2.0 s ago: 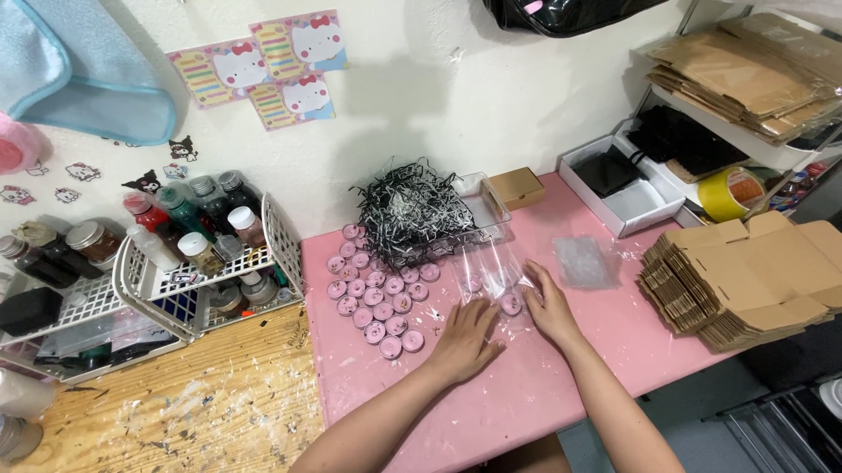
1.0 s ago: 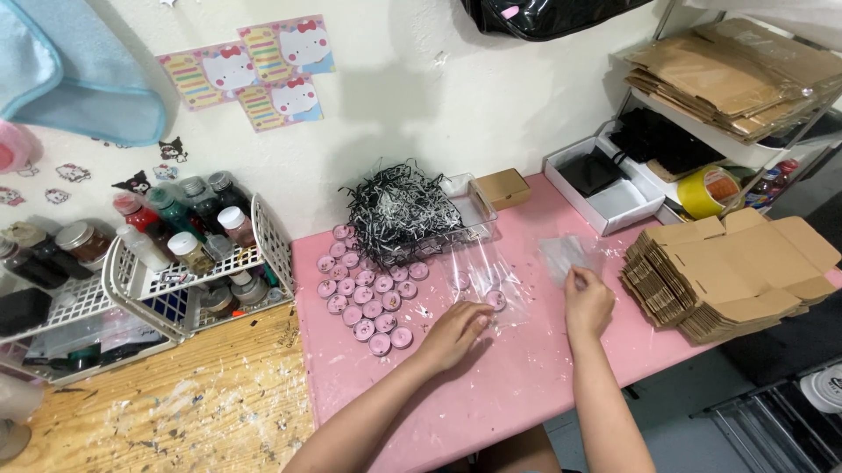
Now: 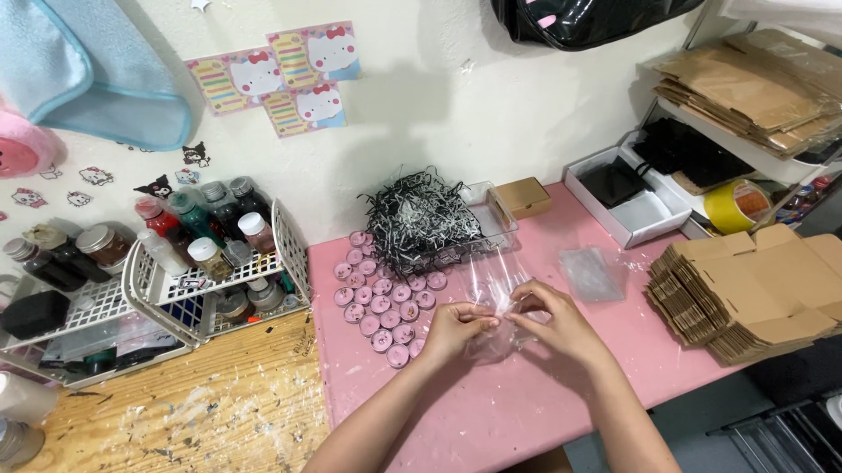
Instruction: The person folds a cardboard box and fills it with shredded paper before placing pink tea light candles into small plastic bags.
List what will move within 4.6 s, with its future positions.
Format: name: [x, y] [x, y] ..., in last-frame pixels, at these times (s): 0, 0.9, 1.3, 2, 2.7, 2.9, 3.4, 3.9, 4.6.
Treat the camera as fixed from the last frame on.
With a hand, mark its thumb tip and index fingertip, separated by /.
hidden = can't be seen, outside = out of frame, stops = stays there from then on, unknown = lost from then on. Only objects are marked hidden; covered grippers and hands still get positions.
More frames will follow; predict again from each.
clear plastic bag: [497, 334] [504, 369] [487, 415] [475, 378] [476, 370] [479, 368] [485, 361] [485, 341] [490, 308]
pink tea light candle: [425, 298] [425, 298] [425, 298] [483, 298] [499, 321] [500, 321] [496, 330] [484, 350] [484, 334]
left hand: [494, 323]/[495, 316] [506, 364]/[507, 356] [500, 385]/[501, 380] [489, 348]/[489, 348] [485, 337]/[489, 327] [489, 339]/[491, 330] [487, 333]/[489, 328] [487, 322]/[486, 318] [488, 355]/[496, 322]
right hand: [510, 321]/[512, 302] [514, 343]/[506, 343] [439, 319]/[433, 288] [485, 312]/[477, 276] [512, 330]/[496, 309] [511, 322]/[496, 310] [507, 324]/[494, 313] [501, 323]/[497, 299] [522, 318]/[536, 292]

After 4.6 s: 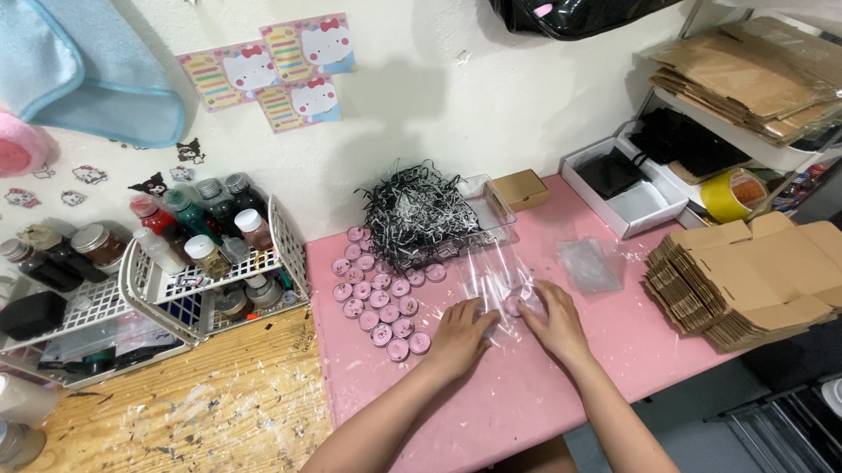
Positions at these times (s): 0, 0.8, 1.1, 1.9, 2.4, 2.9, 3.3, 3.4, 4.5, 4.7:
clear plastic bag: [489, 300] [484, 283] stops
clear plastic bag: [588, 264] [586, 263] [587, 261] [490, 323] [482, 311] [492, 313] [489, 321] [489, 325] [500, 339] [495, 360]
left hand: [488, 347]/[495, 313] [498, 335]/[495, 302] [498, 328]/[492, 294] [484, 309]/[489, 308] [471, 293]/[473, 304] [478, 306]/[450, 256] [489, 312]/[489, 311] [488, 312]/[490, 311] [498, 333]/[498, 312] [501, 340]/[496, 330]
right hand: [521, 309]/[534, 283] [570, 285]/[578, 284] [582, 279]/[586, 278] [497, 323]/[493, 319] [497, 339]/[502, 303] [512, 313]/[516, 308] [506, 317]/[506, 292] [507, 317]/[507, 298] [507, 335]/[506, 333] [509, 338]/[504, 337]

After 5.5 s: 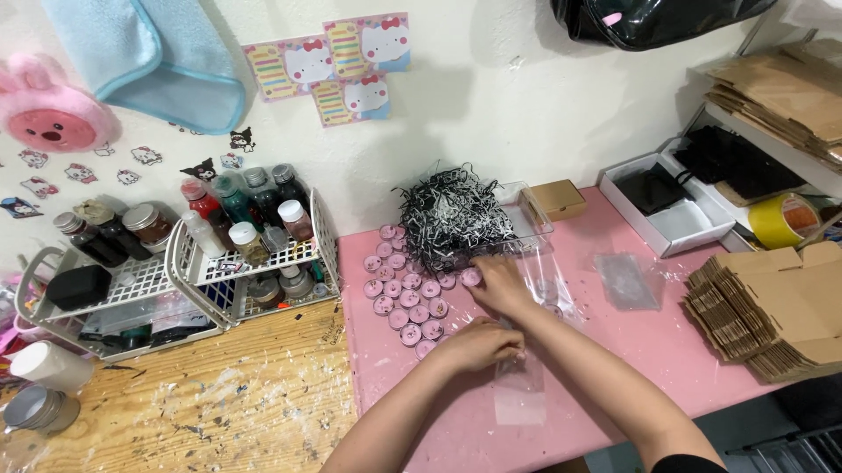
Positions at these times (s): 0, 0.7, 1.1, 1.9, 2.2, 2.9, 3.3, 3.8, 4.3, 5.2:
clear plastic bag: [520, 386] [528, 384] [530, 381] [527, 384] [526, 388] [523, 387] [526, 386] [527, 381] [531, 371] [548, 318]
pink tea light candle: [470, 277] [532, 316] [545, 304] [562, 317] [563, 319] [544, 337] [543, 338] [537, 342] [531, 366] [549, 348]
black paper strand: hidden [501, 311] [507, 308] [509, 307] [514, 308] [514, 308] [514, 308] [514, 308] [514, 308] [525, 310]
left hand: [520, 356]/[517, 352] [523, 354]/[521, 348] [526, 355]/[524, 350] [527, 355]/[519, 350] [528, 356]/[520, 352] [532, 363]/[529, 359] [535, 363]/[532, 359] [534, 366]/[531, 360] [532, 354]/[531, 351] [497, 319]/[495, 311]
right hand: [472, 288]/[477, 258] [540, 336]/[521, 310] [550, 325]/[539, 295] [570, 341]/[552, 306] [557, 334]/[565, 298] [555, 357]/[534, 312] [548, 339]/[538, 320] [544, 338]/[531, 321] [546, 338]/[535, 324] [546, 320]/[544, 296]

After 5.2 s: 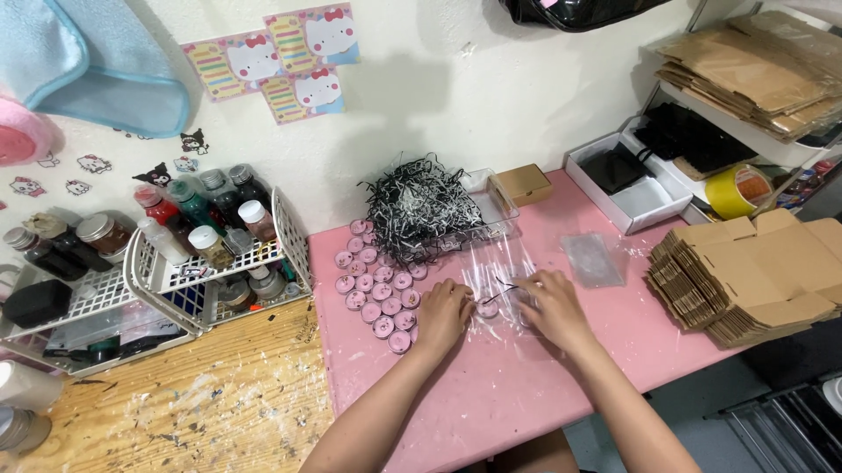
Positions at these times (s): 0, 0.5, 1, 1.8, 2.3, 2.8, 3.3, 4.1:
clear plastic bag: [518, 300] [527, 314] [527, 314] [527, 314] [527, 314] hidden hidden hidden
clear plastic bag: [592, 259] [592, 259] [592, 259] [586, 252] [551, 261] [492, 303] [487, 308] [486, 316]
black paper strand: [496, 293] [480, 253] hidden hidden hidden hidden hidden hidden
left hand: [471, 305]/[468, 297] [467, 289]/[455, 276] [469, 295]/[465, 282] [477, 307]/[474, 290] [490, 311]/[486, 290] [479, 297]/[483, 298] [483, 302]/[484, 299] [488, 313]/[490, 308]
right hand: [518, 302]/[514, 278] [504, 234]/[504, 234] [486, 179]/[477, 159] [576, 276]/[584, 281] [560, 279]/[554, 280] [511, 308]/[510, 288] [503, 319]/[504, 301] [505, 321]/[510, 298]

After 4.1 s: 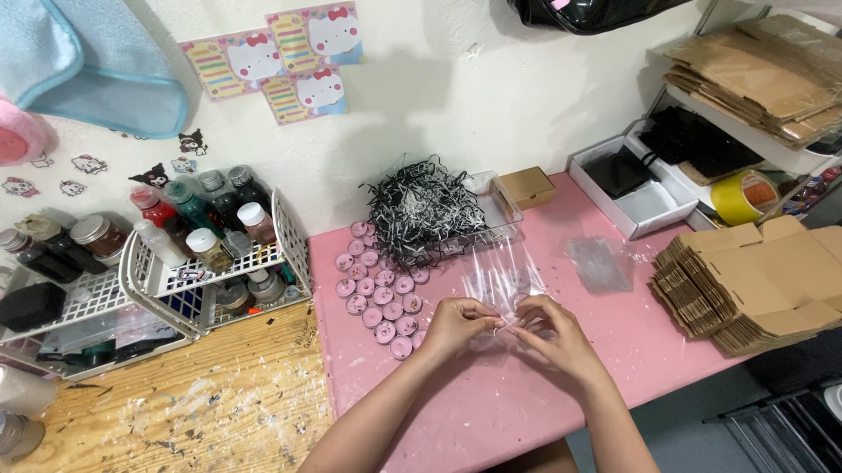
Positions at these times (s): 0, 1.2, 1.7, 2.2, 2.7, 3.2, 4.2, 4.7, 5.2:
clear plastic bag: [497, 331] [492, 340] [490, 343] [488, 353] [493, 337] [492, 376] [482, 406] [484, 397] [491, 387]
pink tea light candle: [420, 273] [420, 273] [420, 273] [420, 273] [420, 273] [420, 273] [420, 273] [457, 278] [505, 318]
left hand: [496, 323]/[498, 318] [495, 324]/[497, 310] [491, 321]/[493, 311] [495, 320]/[500, 302] [497, 325]/[502, 297] [503, 349]/[495, 336] [499, 377]/[494, 361] [498, 371]/[491, 355] [497, 354]/[493, 346]
right hand: [513, 332]/[518, 308] [514, 332]/[509, 313] [517, 330]/[516, 319] [512, 332]/[509, 310] [513, 333]/[509, 312] [515, 348]/[502, 324] [427, 298]/[430, 263] [456, 293]/[455, 258] [515, 332]/[494, 304]

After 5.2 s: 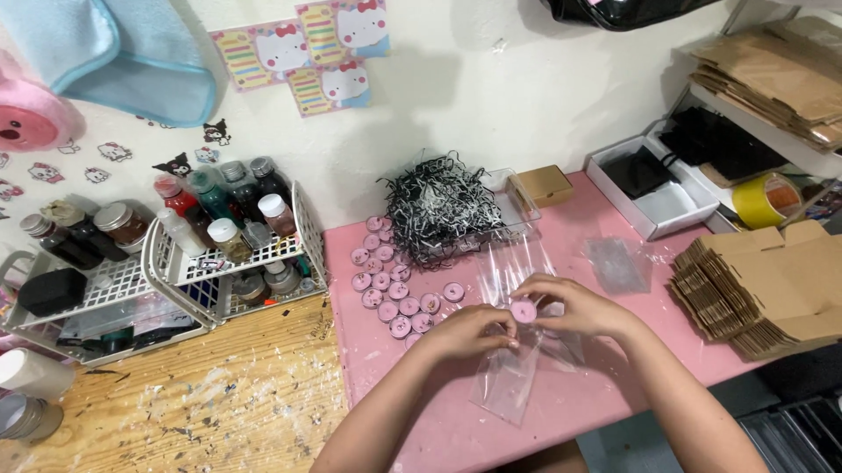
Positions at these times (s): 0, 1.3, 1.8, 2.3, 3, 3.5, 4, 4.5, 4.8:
clear plastic bag: [508, 378] [529, 334] [530, 327] [529, 322] [529, 322] [529, 322] hidden hidden hidden
clear plastic bag: [618, 264] [618, 264] [618, 264] [618, 264] [617, 265] [617, 270] [513, 308] [525, 315] [528, 317]
pink tea light candle: [522, 311] [525, 342] [528, 335] [525, 329] hidden hidden hidden hidden hidden
left hand: [513, 347]/[509, 339] [525, 348]/[522, 319] [521, 371]/[536, 335] [525, 365]/[533, 327] [541, 361]/[548, 338] [543, 335]/[547, 320] [496, 291]/[497, 288] [529, 337]/[513, 281] [511, 313]/[512, 309]
right hand: [531, 326]/[511, 298] [540, 347]/[550, 319] [565, 338]/[567, 312] [571, 328]/[579, 299] [606, 293]/[613, 288] [625, 295]/[622, 292] [537, 339]/[533, 321] [551, 309]/[566, 290] [547, 315]/[553, 291]

